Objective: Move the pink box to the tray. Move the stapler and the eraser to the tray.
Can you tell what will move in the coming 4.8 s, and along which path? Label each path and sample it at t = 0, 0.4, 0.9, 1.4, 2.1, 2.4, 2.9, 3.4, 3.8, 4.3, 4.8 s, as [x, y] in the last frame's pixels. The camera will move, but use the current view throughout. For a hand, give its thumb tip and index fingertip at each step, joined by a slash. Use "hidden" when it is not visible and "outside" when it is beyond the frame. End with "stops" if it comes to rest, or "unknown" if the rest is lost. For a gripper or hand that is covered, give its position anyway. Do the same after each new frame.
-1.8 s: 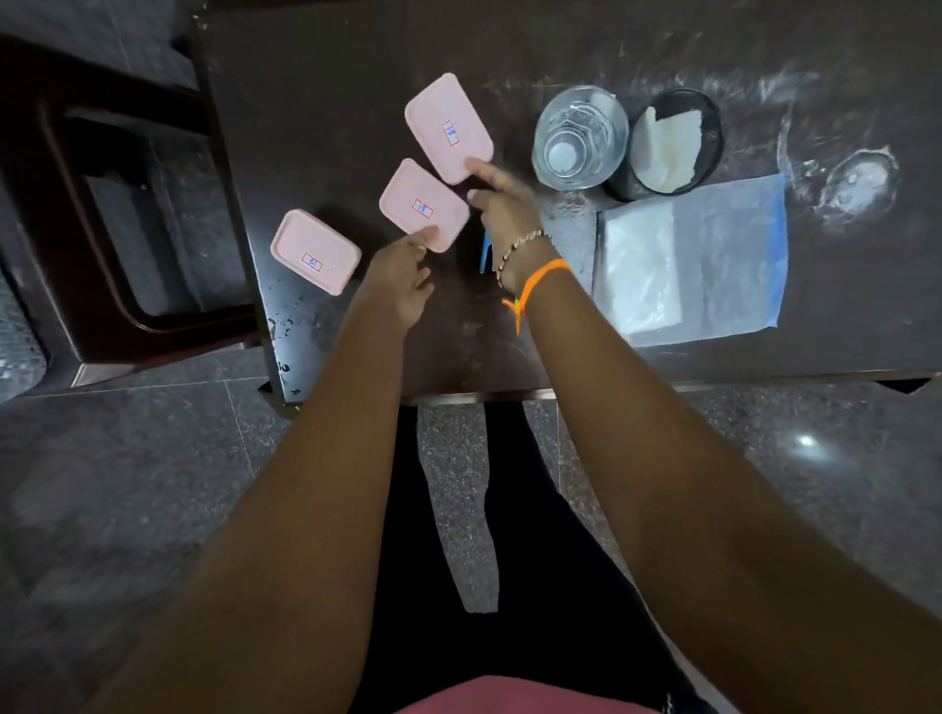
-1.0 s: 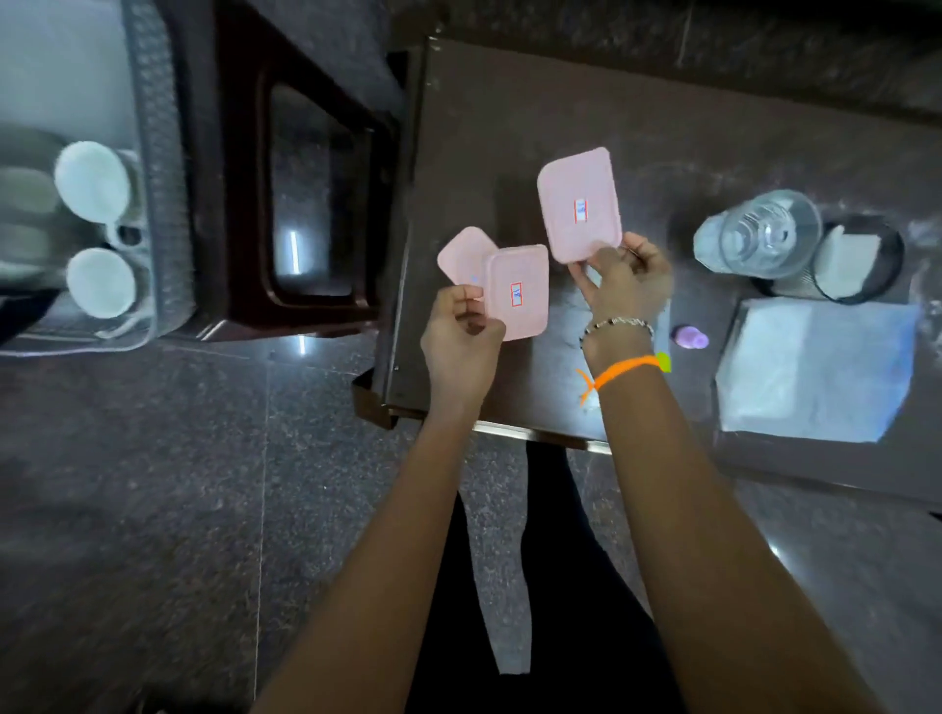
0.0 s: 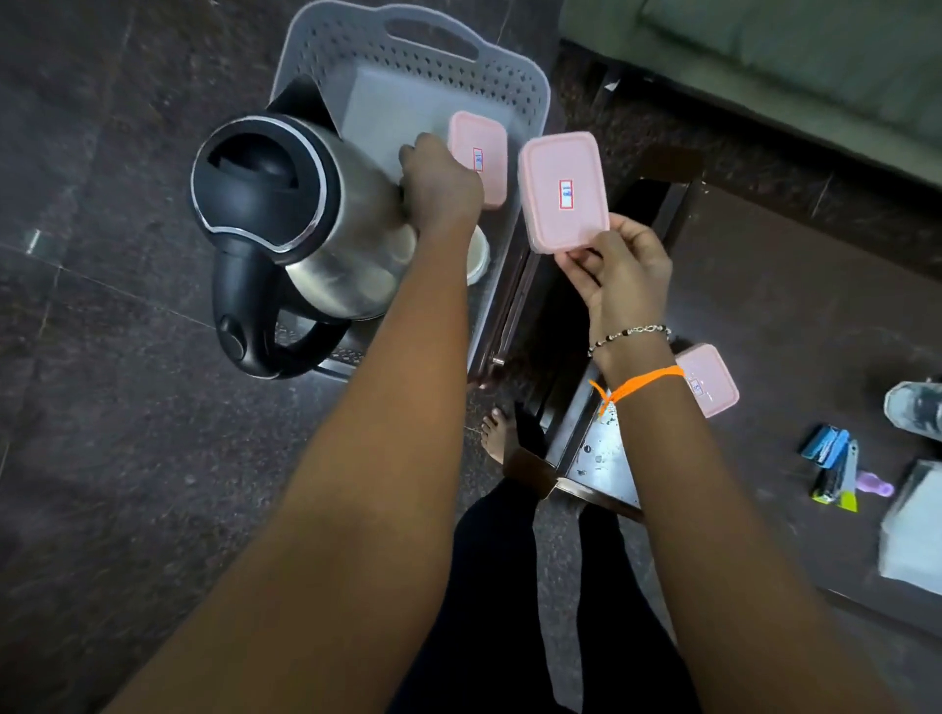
pink lidded box: [564, 191] [504, 152] [485, 148] [494, 156] stops
pink lidded box: [706, 380] [706, 380] [706, 380] [706, 380] [712, 382] [713, 382] [573, 239] [432, 96] [437, 130] [421, 141] [426, 123]
small blue stapler: [826, 445] [826, 445] [826, 445] [826, 445] [810, 423] [763, 400] [612, 258] [566, 201] [536, 158] [466, 73] [452, 98]
left hand: [445, 181]/[443, 163] [437, 125]/[461, 167] [515, 217]/[527, 198] [718, 431]/[732, 442] [696, 405]/[694, 397] [682, 399]/[685, 409] unknown
right hand: [586, 236]/[592, 223] [524, 199]/[531, 188] [601, 306]/[589, 283] [782, 466]/[769, 445] [808, 451]/[802, 432] [767, 410]/[766, 384] [613, 267]/[624, 240] [562, 212]/[556, 176] [534, 179]/[516, 139] [483, 77]/[445, 58] [585, 151]/[561, 129]

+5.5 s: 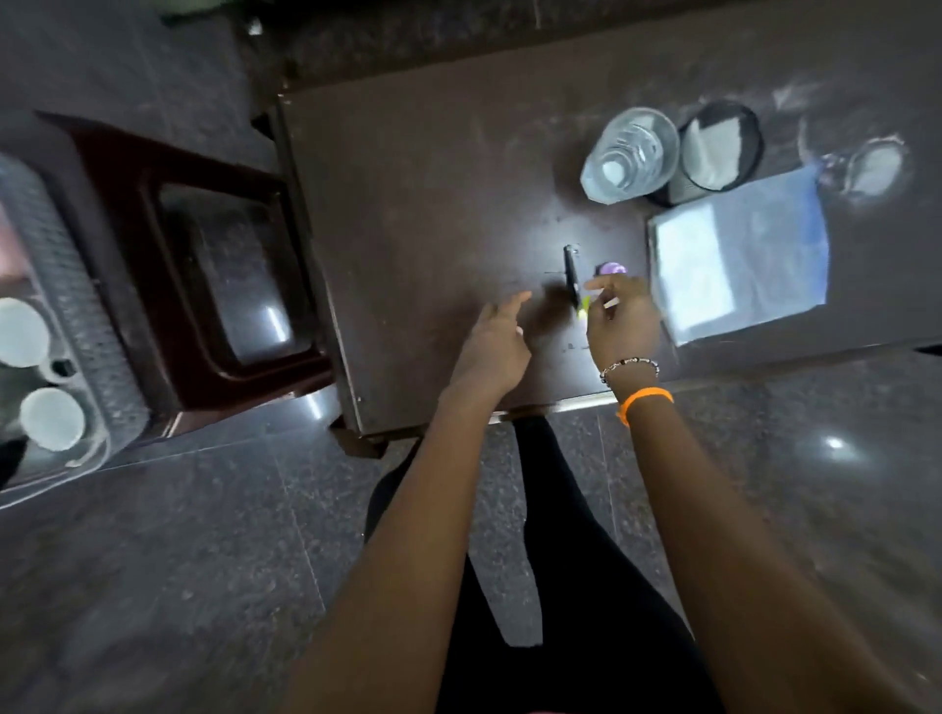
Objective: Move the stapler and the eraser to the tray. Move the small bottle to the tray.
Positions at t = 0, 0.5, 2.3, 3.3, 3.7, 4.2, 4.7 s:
grey and lime-green stapler: [575, 283] [583, 274] outside hidden hidden hidden outside
small purple eraser: [611, 269] [618, 280] outside hidden hidden hidden outside
small white bottle: hidden hidden hidden hidden [652, 112] [647, 83] [381, 192]
left hand: [510, 336]/[527, 292] [584, 312]/[604, 306] outside [489, 236]/[508, 223] [571, 185]/[590, 169] [545, 197]/[564, 182] [295, 222]/[302, 196]
right hand: [606, 304]/[588, 287] [635, 290]/[608, 276] outside [613, 122]/[590, 119] [659, 84]/[651, 81] [639, 83]/[635, 73] [369, 207]/[365, 188]

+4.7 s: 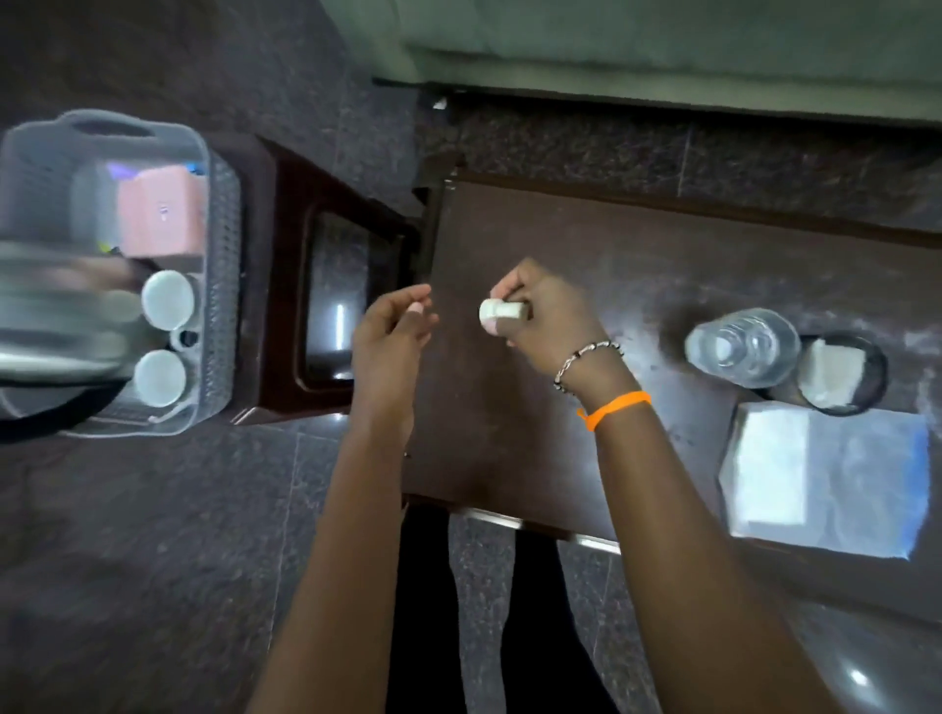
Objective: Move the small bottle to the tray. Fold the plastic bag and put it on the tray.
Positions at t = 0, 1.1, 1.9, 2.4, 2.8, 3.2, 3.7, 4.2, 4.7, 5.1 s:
small white bottle: [502, 314] [73, 214] [74, 191] [74, 191] [74, 191] [74, 191] [74, 191] [74, 191] [74, 191] hidden
clear plastic zip bag with white contents: [824, 478] [824, 478] [824, 478] [828, 473] [821, 485] [667, 491] [490, 459] [321, 417] [175, 215] [76, 178]
left hand: [418, 309]/[434, 291] [147, 329]/[151, 296] [316, 374]/[333, 355] [692, 456]/[705, 457] [683, 487]/[697, 481] [601, 486]/[585, 438] [426, 472]/[419, 410] [242, 408]/[252, 395] [75, 315]/[104, 302] [127, 317]/[145, 304]
right hand: [485, 319]/[490, 306] [74, 204]/[66, 203] [411, 365]/[399, 358] [785, 529]/[800, 534] [797, 527]/[808, 521] [682, 531]/[702, 528] [544, 476]/[555, 416] [394, 363]/[383, 397] [243, 255]/[209, 242] [111, 181]/[115, 159]

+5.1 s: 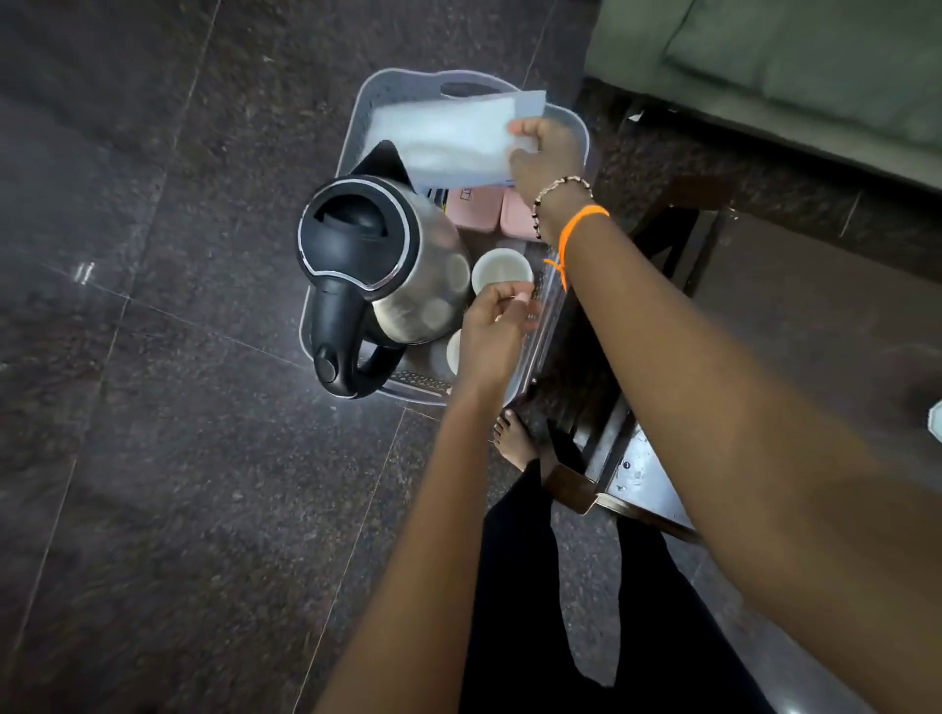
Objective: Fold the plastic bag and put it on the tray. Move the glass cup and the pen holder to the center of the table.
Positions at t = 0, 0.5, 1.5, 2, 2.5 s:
clear plastic zip bag with white contents: [449, 140] [448, 167] stops
clear glass cup: [936, 420] [936, 420] [936, 420] outside outside
left hand: [520, 297]/[532, 287] [510, 281]/[523, 273] outside outside outside
right hand: [520, 157]/[513, 133] [522, 191]/[493, 186] outside outside outside

